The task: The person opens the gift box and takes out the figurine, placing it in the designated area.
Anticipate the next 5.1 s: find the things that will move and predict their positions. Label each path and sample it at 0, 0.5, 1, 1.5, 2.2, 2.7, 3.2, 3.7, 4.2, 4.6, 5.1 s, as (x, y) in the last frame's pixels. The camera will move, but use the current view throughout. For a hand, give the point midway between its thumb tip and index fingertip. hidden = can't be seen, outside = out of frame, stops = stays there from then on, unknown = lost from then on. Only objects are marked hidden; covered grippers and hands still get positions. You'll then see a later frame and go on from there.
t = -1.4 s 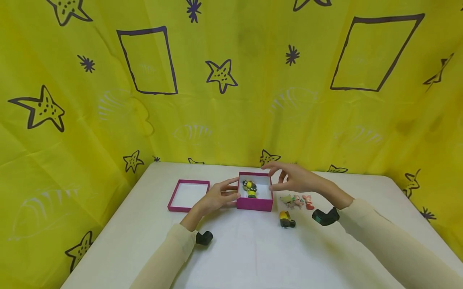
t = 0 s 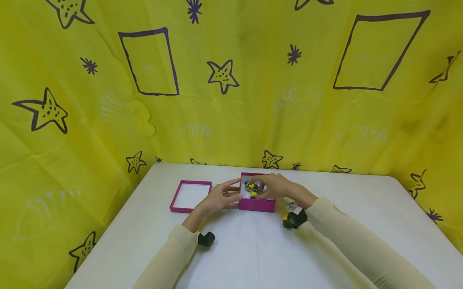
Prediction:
yellow and green minion figurine: (254, 193) (255, 193) (255, 193) (254, 193) (254, 193) (253, 190) (253, 187) (257, 184) (258, 184) (259, 184) (264, 184)
right hand: (256, 193) (256, 196) (256, 197) (256, 196) (256, 196) (255, 193) (257, 190) (259, 187) (261, 186) (261, 186) (266, 187)

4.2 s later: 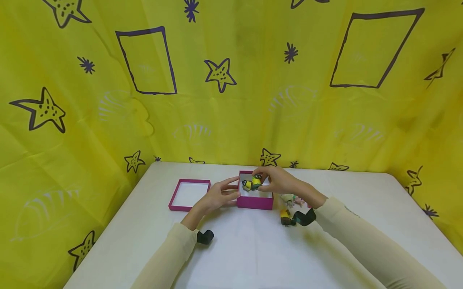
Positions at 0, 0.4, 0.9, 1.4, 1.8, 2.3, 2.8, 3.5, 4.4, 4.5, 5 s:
yellow and green minion figurine: (256, 182) (257, 182) (262, 182) (271, 185) (279, 187) (288, 192) (293, 195) (300, 204) (301, 216) stops
right hand: (259, 184) (259, 184) (264, 185) (273, 188) (281, 190) (290, 195) (296, 198) (303, 206) (303, 216) stops

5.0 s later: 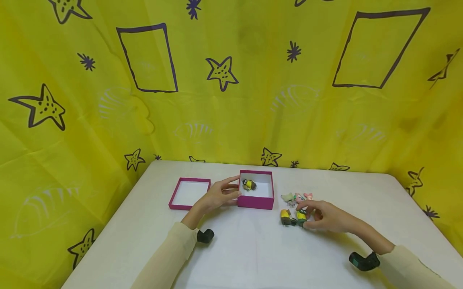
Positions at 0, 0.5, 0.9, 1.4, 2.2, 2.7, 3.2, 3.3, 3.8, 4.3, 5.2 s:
right hand: (303, 217) (303, 217) (303, 217) (304, 218) (307, 209) (304, 200) (287, 188) (283, 186) (267, 181) (258, 183) (252, 187)

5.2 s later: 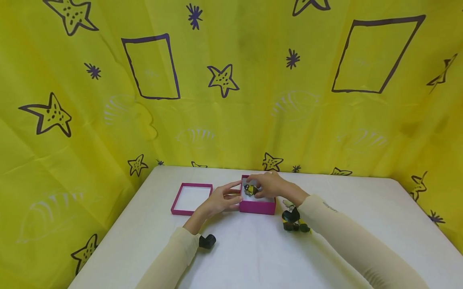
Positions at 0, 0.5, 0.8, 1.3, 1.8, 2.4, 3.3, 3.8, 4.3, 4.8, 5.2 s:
yellow and brown minion figurine: (251, 189) (251, 191) (252, 191) (253, 192) (254, 190) (258, 187) (272, 184) (286, 188) (306, 193) (316, 205) (320, 216)
right hand: (254, 191) (253, 192) (254, 194) (254, 194) (255, 193) (260, 189) (276, 188) (290, 191) (311, 196) (322, 207) (324, 217)

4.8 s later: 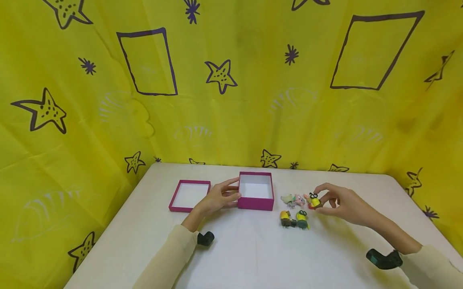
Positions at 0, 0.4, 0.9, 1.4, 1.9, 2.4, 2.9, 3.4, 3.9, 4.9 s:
yellow and brown minion figurine: (314, 201) (317, 212) (315, 218) (315, 219) (315, 219) (315, 219) (315, 219) (315, 224) stops
right hand: (319, 204) (322, 213) (320, 219) (319, 220) (317, 220) (318, 220) (318, 220) (319, 219) (319, 212) (307, 193)

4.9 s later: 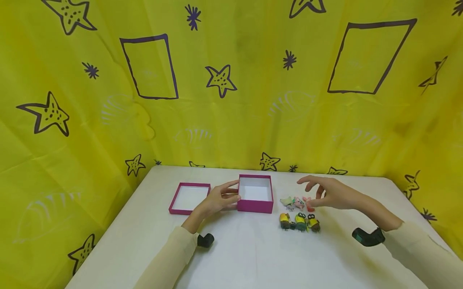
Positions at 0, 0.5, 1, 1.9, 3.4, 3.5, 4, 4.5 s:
right hand: (306, 195) (295, 190) (276, 186) (257, 190) (255, 203) (256, 203) (252, 203) (250, 204)

